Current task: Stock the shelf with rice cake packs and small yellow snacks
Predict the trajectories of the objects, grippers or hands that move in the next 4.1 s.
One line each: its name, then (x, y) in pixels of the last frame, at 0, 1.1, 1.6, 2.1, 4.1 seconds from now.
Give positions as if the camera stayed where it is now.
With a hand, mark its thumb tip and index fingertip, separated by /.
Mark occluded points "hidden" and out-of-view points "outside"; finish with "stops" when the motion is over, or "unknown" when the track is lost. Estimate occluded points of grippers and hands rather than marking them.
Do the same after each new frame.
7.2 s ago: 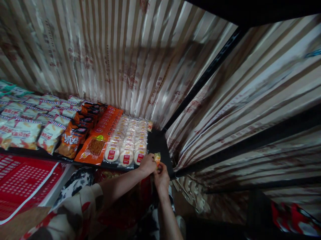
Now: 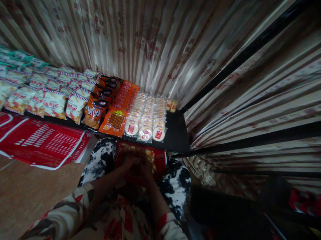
small yellow snack pack: hidden (147, 158) (150, 160) (148, 158) (166, 150)
right hand: (141, 163)/(139, 155) (155, 157)/(153, 153) (159, 151)/(154, 153) (155, 155)/(154, 150) (170, 157)/(170, 149)

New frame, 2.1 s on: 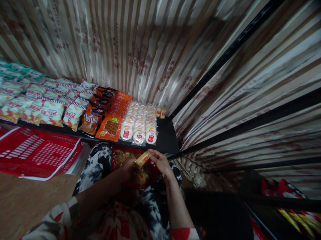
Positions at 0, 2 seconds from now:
small yellow snack pack: (142, 159) (158, 150)
left hand: (137, 161)/(139, 165) (160, 147)/(156, 149)
right hand: (149, 155)/(148, 152) (161, 156)/(162, 150)

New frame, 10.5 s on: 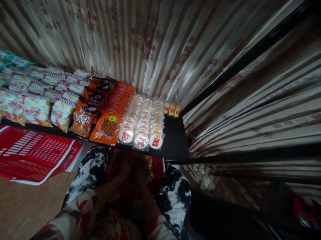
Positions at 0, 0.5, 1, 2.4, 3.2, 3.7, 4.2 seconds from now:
small yellow snack pack: hidden hidden (135, 164) (152, 166) (161, 160) (166, 155) (177, 146)
right hand: (135, 168)/(132, 164) (137, 169)/(139, 157) (138, 170)/(142, 159) (157, 166)/(161, 157) (165, 163)/(166, 159) (168, 160)/(169, 156) (178, 151)/(178, 148)

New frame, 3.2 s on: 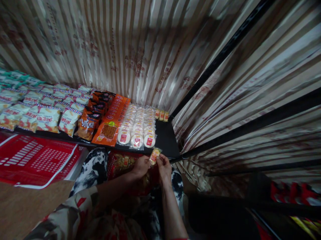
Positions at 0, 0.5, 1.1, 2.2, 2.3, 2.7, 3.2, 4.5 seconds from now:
small yellow snack pack: (154, 156) (159, 151) (167, 143) (171, 130) (170, 128) (171, 124) (173, 123) (172, 116)
left hand: (151, 162)/(152, 162) (156, 158)/(155, 157) (164, 148)/(164, 149) (171, 133)/(169, 135) (170, 131)/(168, 132) (166, 123)/(166, 122) stops
right hand: (157, 157)/(159, 155) (160, 155)/(161, 153) (167, 147)/(168, 145) (168, 134)/(171, 131) (168, 133)/(171, 130) (169, 126)/(171, 125) (172, 125)/(175, 125) (171, 120)/(171, 119)

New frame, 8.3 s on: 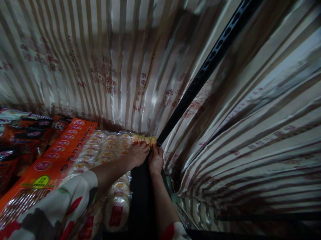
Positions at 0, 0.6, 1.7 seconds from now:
left hand: (147, 154)/(149, 151) (146, 155)/(149, 152) (145, 186)/(153, 169)
right hand: (153, 152)/(152, 145) (154, 151)/(153, 146) (153, 165)/(154, 161)

